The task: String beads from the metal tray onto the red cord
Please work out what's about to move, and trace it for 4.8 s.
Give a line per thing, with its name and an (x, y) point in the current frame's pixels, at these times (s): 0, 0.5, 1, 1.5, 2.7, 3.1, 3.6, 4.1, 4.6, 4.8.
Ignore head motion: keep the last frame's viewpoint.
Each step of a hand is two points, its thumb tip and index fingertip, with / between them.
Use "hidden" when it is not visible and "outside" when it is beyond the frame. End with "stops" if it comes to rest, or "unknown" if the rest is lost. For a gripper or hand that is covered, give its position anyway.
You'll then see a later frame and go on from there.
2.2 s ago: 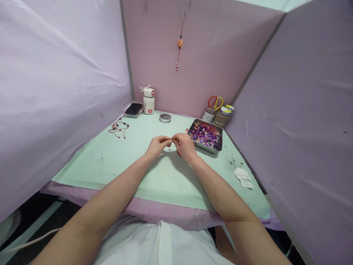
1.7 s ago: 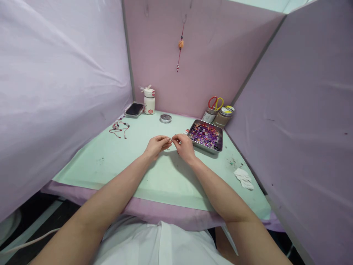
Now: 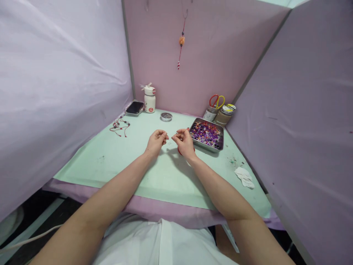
left hand: (166, 132)/(165, 133) (169, 135)/(167, 133) (170, 137)/(167, 135) (172, 138)/(170, 137) (174, 138)/(173, 139) (172, 136)/(171, 138) (172, 137)/(171, 138) (171, 136)/(170, 137) (167, 133)/(165, 134) (164, 130)/(161, 133)
right hand: (173, 136)/(178, 132) (173, 136)/(175, 133) (171, 137)/(173, 134) (173, 136)/(175, 133) (172, 138)/(178, 135) (171, 140)/(176, 136) (171, 139)/(176, 135) (170, 140)/(171, 142) (169, 146)/(167, 146) (167, 145)/(166, 146)

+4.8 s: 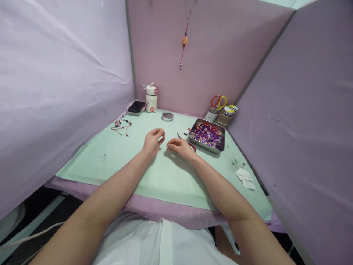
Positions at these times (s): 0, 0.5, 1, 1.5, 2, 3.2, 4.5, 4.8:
thin beading cord: (166, 140) (167, 141) (172, 137) (173, 138) (175, 139) (174, 137) (175, 140) (175, 140)
left hand: (165, 130)/(163, 132) (163, 130)/(159, 131) (172, 134)/(170, 136) (174, 136)/(172, 137) (176, 139)/(176, 139) (174, 135)/(172, 137) stops
right hand: (168, 145)/(168, 146) (167, 148)/(169, 144) (173, 138)/(172, 137) (172, 139)/(171, 140) (175, 137)/(174, 138) (177, 132)/(176, 134) (207, 139)/(204, 140) (207, 136)/(205, 136)

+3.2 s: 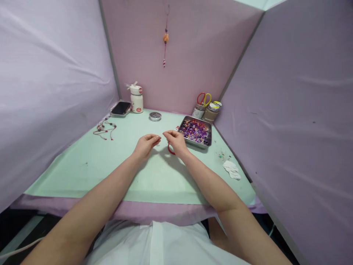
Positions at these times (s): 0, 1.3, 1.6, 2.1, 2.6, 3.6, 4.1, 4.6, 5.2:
thin beading cord: (161, 137) (163, 140) (162, 140) (165, 143) (164, 143) (164, 143) (164, 144) (163, 143) (162, 140)
small bead: hidden hidden hidden (166, 133) (165, 132) (165, 134) (165, 137) (173, 128) hidden
left hand: (161, 136)/(160, 138) (163, 136)/(161, 138) (163, 136)/(161, 139) (166, 140)/(165, 143) (164, 140)/(164, 142) (164, 141)/(164, 143) (163, 144)/(164, 146) (164, 140)/(163, 142) (162, 136)/(161, 139)
right hand: (164, 132)/(164, 134) (196, 136)/(192, 137) (195, 133)/(194, 133) (168, 131)/(167, 133) (166, 133)/(166, 132) (165, 135)/(166, 134) (165, 138)/(165, 137) (175, 129)/(173, 127) (200, 131)/(197, 131)

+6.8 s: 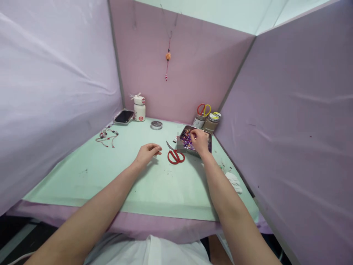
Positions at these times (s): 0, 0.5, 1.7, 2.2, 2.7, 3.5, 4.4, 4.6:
small bead: (191, 132) (168, 142) (167, 142) (167, 142) (167, 142) (167, 143) (163, 148) (164, 147)
right hand: (190, 134)/(188, 134) (169, 143)/(169, 141) (168, 144)/(169, 141) (168, 144)/(168, 142) (168, 144)/(169, 142) (168, 144)/(168, 142) (164, 149)/(165, 143) (165, 147)/(164, 143)

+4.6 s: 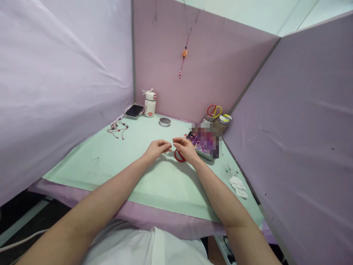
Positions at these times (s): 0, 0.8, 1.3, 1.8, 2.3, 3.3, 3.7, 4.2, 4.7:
left hand: (173, 144)/(172, 146) (172, 147)/(172, 149) (174, 146)/(174, 146) (173, 145)/(172, 147) (164, 139)/(163, 141) (165, 141)/(165, 141) (169, 142)/(169, 144) (174, 149)/(174, 150) (173, 144)/(172, 146)
right hand: (174, 144)/(173, 140) (172, 143)/(172, 144) (173, 143)/(173, 144) (172, 142)/(172, 144) (167, 151)/(170, 147) (167, 150)/(169, 148) (168, 147)/(169, 146) (171, 145)/(171, 146) (174, 141)/(174, 143)

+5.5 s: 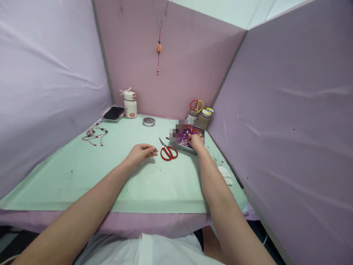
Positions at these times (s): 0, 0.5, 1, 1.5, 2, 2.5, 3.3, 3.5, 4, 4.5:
small bead: hidden hidden (189, 133) (158, 140) (157, 142) (158, 141) (157, 142) stops
right hand: (190, 141)/(187, 142) (189, 142)/(187, 143) (189, 135)/(186, 134) (160, 142)/(160, 140) (158, 143)/(159, 141) (158, 143)/(160, 140) (157, 144)/(158, 142) stops

